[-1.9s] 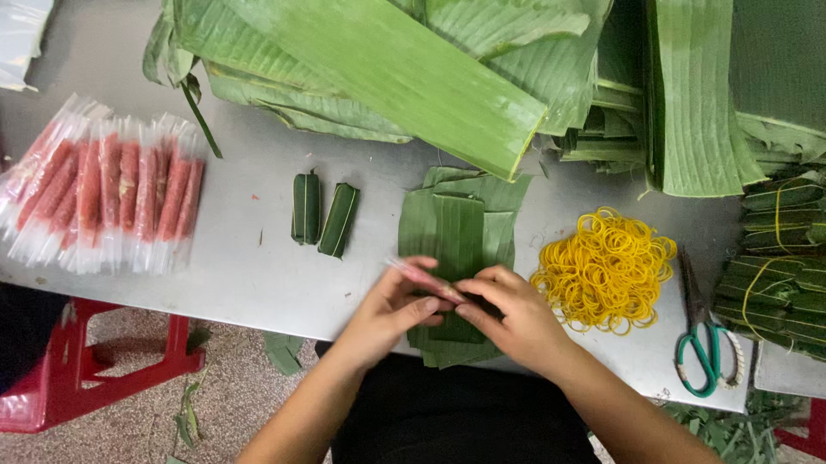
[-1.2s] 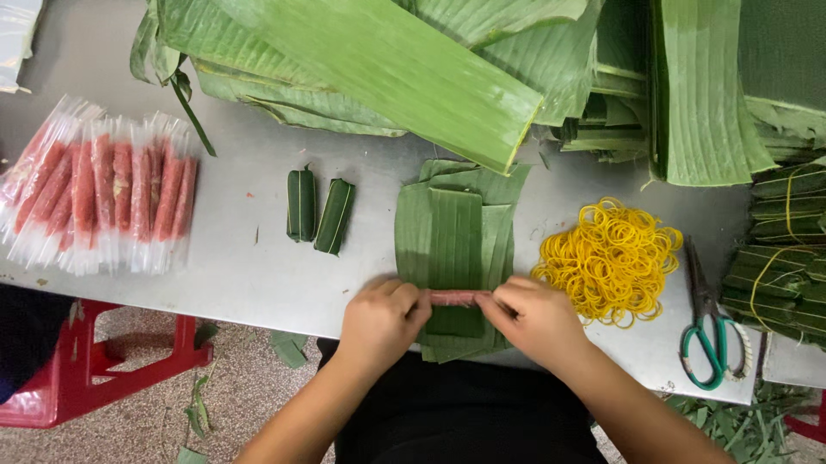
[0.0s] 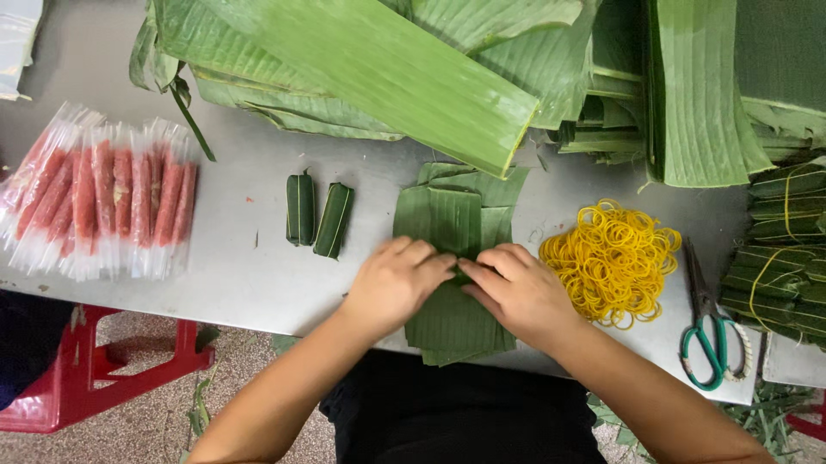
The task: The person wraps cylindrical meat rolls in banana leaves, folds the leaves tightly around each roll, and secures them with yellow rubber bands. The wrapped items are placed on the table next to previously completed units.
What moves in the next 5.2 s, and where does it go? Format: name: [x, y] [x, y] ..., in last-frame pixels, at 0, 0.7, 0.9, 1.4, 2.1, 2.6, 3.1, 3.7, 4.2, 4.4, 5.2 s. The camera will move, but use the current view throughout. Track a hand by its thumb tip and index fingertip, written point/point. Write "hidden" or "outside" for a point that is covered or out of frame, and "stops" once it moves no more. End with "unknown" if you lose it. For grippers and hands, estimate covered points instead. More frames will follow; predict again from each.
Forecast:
folded narrow banana leaf strip: [454, 242] [450, 230] [447, 273] [458, 283] hidden hidden hidden hidden hidden hidden hidden
dark green banana leaf wrapper: [458, 277] [458, 277] [458, 277] [457, 258] [456, 270] [455, 244] [450, 222] [458, 320] [437, 291] [457, 309] [469, 334]
left hand: [447, 279]/[447, 261] [443, 360]/[454, 326] [449, 361]/[451, 331] [452, 312]/[447, 290] [451, 293]/[449, 271] [448, 272]/[452, 251] [446, 248]/[446, 201] [471, 350]/[482, 291] [469, 298]/[451, 259] [469, 330]/[458, 236] [454, 335]/[479, 294]
right hand: [468, 293]/[462, 263] [470, 256]/[462, 223] [468, 298]/[458, 267] [473, 307]/[462, 281] [469, 295]/[466, 269] [463, 272]/[459, 243] [461, 244]/[461, 207] [491, 310]/[456, 249] [456, 352]/[436, 304] [467, 352]/[467, 275] [458, 343]/[450, 329]

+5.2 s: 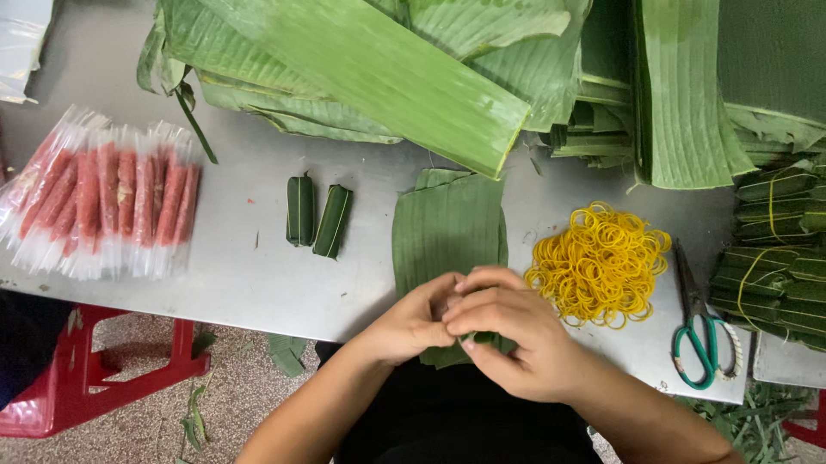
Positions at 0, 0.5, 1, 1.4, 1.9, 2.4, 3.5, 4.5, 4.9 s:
dark green banana leaf wrapper: [478, 330] [469, 307] [498, 338] [484, 325] [477, 319] [458, 291] [453, 315] [319, 218] [320, 208]
yellow rubber band: hidden hidden hidden hidden [530, 283] [466, 293] [452, 313] hidden hidden
long light green banana leaf strip: [374, 66] [374, 66] [374, 66] [374, 66] [374, 66] [374, 66] [374, 66] [382, 70] [367, 174]
left hand: [458, 335]/[481, 297] [468, 355]/[457, 266] [480, 377]/[497, 288] [487, 369]/[476, 280] [474, 373]/[480, 271] [461, 339]/[444, 244] [476, 353]/[435, 262] [319, 268]/[317, 202] [396, 259]/[393, 221]
right hand: [462, 343]/[455, 328] [496, 317]/[493, 265] [503, 306]/[492, 301] [574, 247]/[586, 235] [546, 291]/[544, 280] [495, 333]/[493, 336] [480, 346]/[445, 314] [529, 153]/[515, 170] [448, 353]/[437, 334]

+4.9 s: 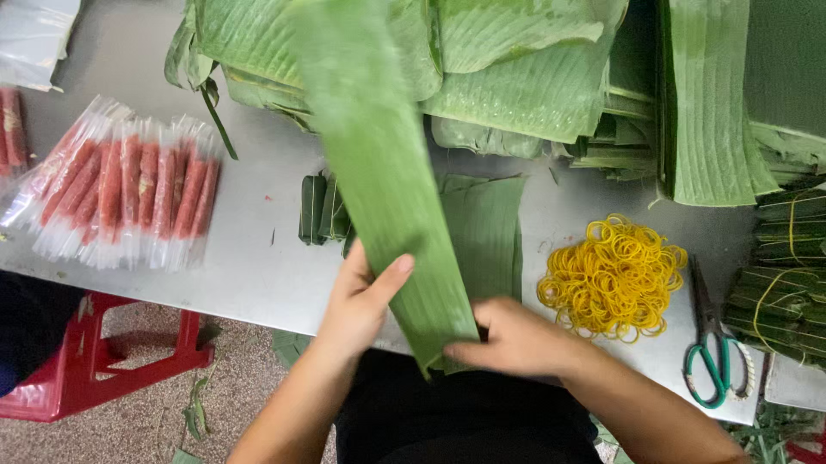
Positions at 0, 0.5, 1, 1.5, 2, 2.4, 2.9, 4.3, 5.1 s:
long light green banana leaf strip: [383, 174] [452, 347] [474, 342] [466, 276] [466, 274] [466, 274] [466, 274] [467, 271] [471, 243]
plastic-wrapped pink meat roll: hidden hidden hidden [197, 185] [211, 201] [217, 199] [408, 311] hidden hidden
plastic-wrapped pink meat roll: [205, 200] [205, 200] [205, 200] [211, 189] [228, 201] [242, 214] stops
left hand: [408, 259]/[407, 222] [416, 261]/[454, 265] [474, 350]/[464, 337] [221, 201]/[195, 184] [229, 217]/[213, 218] [213, 210]/[199, 203] [414, 313]/[423, 297] [448, 317]/[447, 297] [457, 265]/[455, 251]
right hand: [455, 355]/[444, 336] [490, 370]/[441, 322] [493, 303]/[510, 292] [474, 334]/[447, 313] [445, 346]/[444, 312] [450, 335]/[445, 309] [478, 320]/[459, 279] [479, 323]/[477, 297] [488, 281]/[481, 251]

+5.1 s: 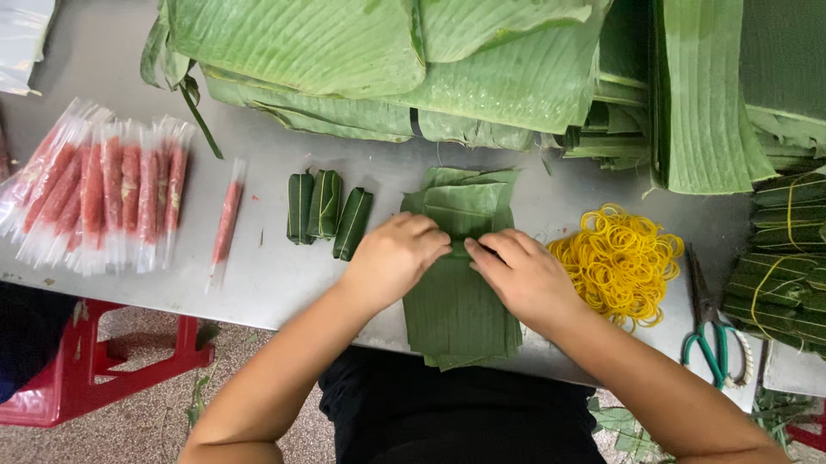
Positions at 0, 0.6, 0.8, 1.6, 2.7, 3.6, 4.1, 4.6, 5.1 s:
long light green banana leaf strip: [460, 236] [454, 213] [449, 236] [464, 274] hidden hidden hidden hidden hidden
dark green banana leaf wrapper: [461, 277] [461, 277] [461, 277] [461, 258] [454, 255] [438, 253] [452, 291] [429, 295] [457, 286]
left hand: [445, 259]/[443, 245] [446, 316]/[445, 290] [436, 355]/[450, 320] [448, 288]/[447, 253] [439, 273]/[440, 260] [459, 275]/[453, 237] [456, 326]/[453, 279] [456, 324]/[443, 248] [479, 313]/[462, 241]
right hand: [478, 274]/[470, 244] [473, 236]/[466, 206] [471, 258]/[464, 232] [471, 292]/[478, 275] [464, 281]/[459, 253] [477, 281]/[480, 218] [499, 293]/[495, 273] [715, 301]/[765, 251] [460, 356]/[451, 299]

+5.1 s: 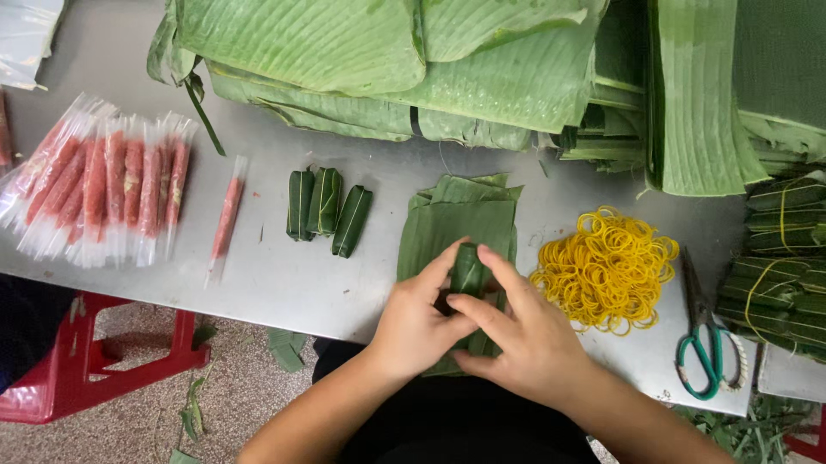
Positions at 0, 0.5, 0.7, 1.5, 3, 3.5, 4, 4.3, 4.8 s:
dark green banana leaf wrapper: [466, 284] [476, 305] [479, 314] [492, 336] [470, 332] [449, 277] [406, 251] [456, 327] [479, 343]
yellow rubber band: hidden hidden hidden hidden [497, 312] [455, 304] [457, 310] [470, 323] [481, 344]
left hand: [484, 314]/[469, 242] [475, 352]/[466, 262] [474, 340]/[473, 272] [487, 398]/[482, 289] [453, 380]/[484, 283] [467, 340]/[434, 241] [425, 301]/[398, 217] [489, 365]/[426, 283] [471, 404]/[488, 277]
right hand: [463, 356]/[457, 299] [490, 340]/[471, 288] [478, 346]/[469, 303] [510, 308]/[498, 287] [508, 316]/[512, 310] [483, 374]/[487, 375] [525, 405]/[503, 401] [487, 314]/[467, 267] [503, 332]/[474, 307]

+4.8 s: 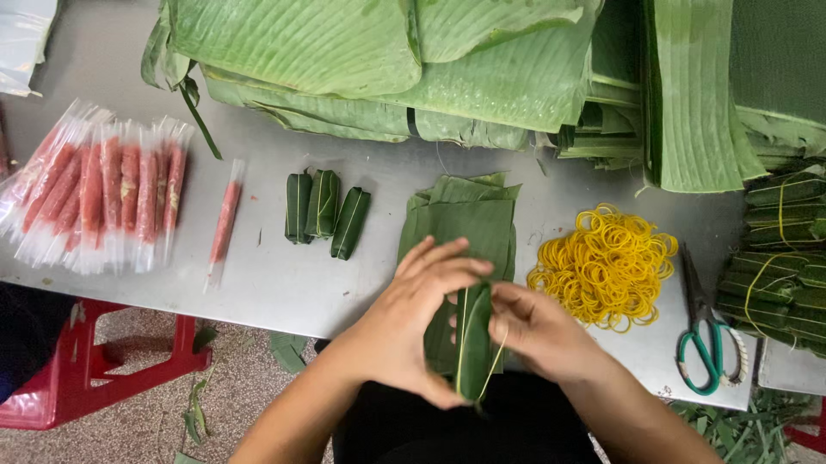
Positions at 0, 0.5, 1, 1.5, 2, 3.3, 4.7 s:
dark green banana leaf wrapper: [475, 342] [323, 233] [306, 200] stops
yellow rubber band: [478, 342] [324, 233] [307, 192] hidden hidden hidden [304, 199]
broad pale green banana leaf: [298, 41] [298, 41] [298, 41] [298, 41] [351, 56] [580, 176] [602, 178]
torn banana leaf scrap: hidden hidden hidden hidden hidden [335, 193] [281, 316]
left hand: [468, 402]/[483, 275] [338, 286]/[308, 195] [365, 247]/[308, 184] [386, 225]/[357, 185] [257, 173]/[310, 132] [344, 222]/[361, 219] [311, 357]/[292, 358]
right hand: [499, 329]/[470, 305] [445, 219]/[429, 202] [395, 122]/[395, 64] [415, 132]/[396, 104] [385, 119]/[385, 60] [586, 202]/[591, 186] [565, 256]/[586, 210]

